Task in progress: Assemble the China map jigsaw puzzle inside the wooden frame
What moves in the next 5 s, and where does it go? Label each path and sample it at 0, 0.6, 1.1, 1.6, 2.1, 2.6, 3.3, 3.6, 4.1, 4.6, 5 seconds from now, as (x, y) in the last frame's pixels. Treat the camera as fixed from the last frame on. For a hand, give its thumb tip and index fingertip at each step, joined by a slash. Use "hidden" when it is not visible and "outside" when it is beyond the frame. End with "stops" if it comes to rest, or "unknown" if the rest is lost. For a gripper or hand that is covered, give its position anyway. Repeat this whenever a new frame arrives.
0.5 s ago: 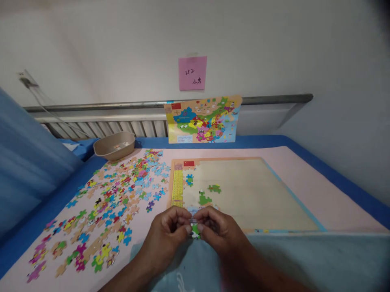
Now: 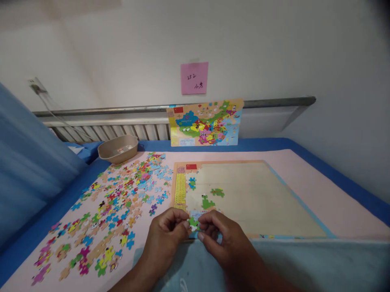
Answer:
green puzzle piece with white figure: (193, 224) (201, 218) (205, 192) stops
right hand: (201, 234)/(197, 229) (210, 219)/(207, 217) (210, 189)/(208, 190) (210, 190)/(208, 191) (211, 191)/(208, 192) (211, 191)/(208, 192) (212, 190)/(208, 190) (218, 196)/(206, 196) (216, 200)/(206, 198) unknown

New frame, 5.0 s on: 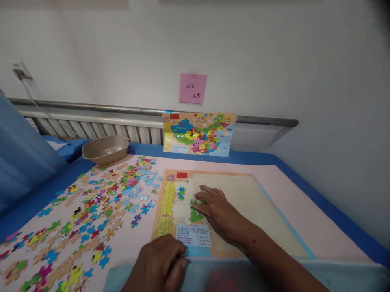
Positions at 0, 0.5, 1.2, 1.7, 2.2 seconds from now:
left hand: (181, 254)/(184, 260) (187, 252)/(191, 250) (195, 228)/(196, 228) stops
right hand: (201, 208)/(193, 210) (198, 208)/(192, 209) (200, 205)/(190, 202) (203, 204)/(193, 199) (201, 205)/(193, 206)

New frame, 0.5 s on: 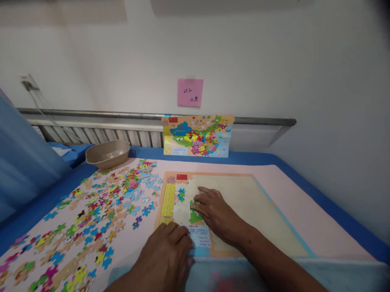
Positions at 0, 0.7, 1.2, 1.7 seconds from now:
left hand: (187, 252)/(191, 251) (195, 229)/(196, 229) stops
right hand: (198, 210)/(192, 210) (200, 206)/(190, 204) (202, 205)/(192, 201) (200, 206)/(192, 207)

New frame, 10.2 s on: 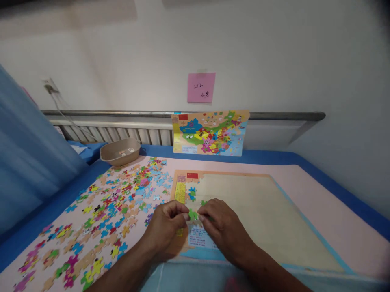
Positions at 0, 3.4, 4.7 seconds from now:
right hand: (202, 213)/(198, 219) (217, 200)/(213, 204) (202, 223)/(199, 223)

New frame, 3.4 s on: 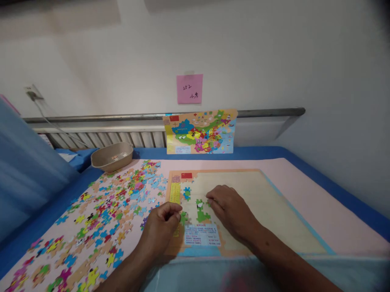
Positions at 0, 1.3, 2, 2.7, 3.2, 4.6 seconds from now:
green puzzle piece: hidden (190, 218) (186, 218) (194, 212) (195, 210) hidden
right hand: (210, 198)/(207, 202) (197, 222)/(194, 222) (210, 198)/(205, 199) (206, 209)/(205, 212) stops

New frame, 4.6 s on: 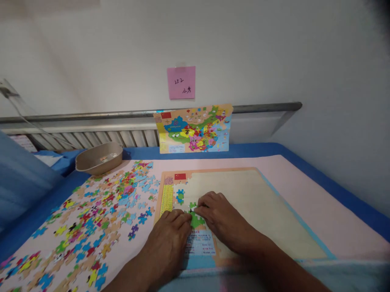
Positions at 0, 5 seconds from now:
left hand: (185, 250)/(195, 231) (33, 266)/(48, 266)

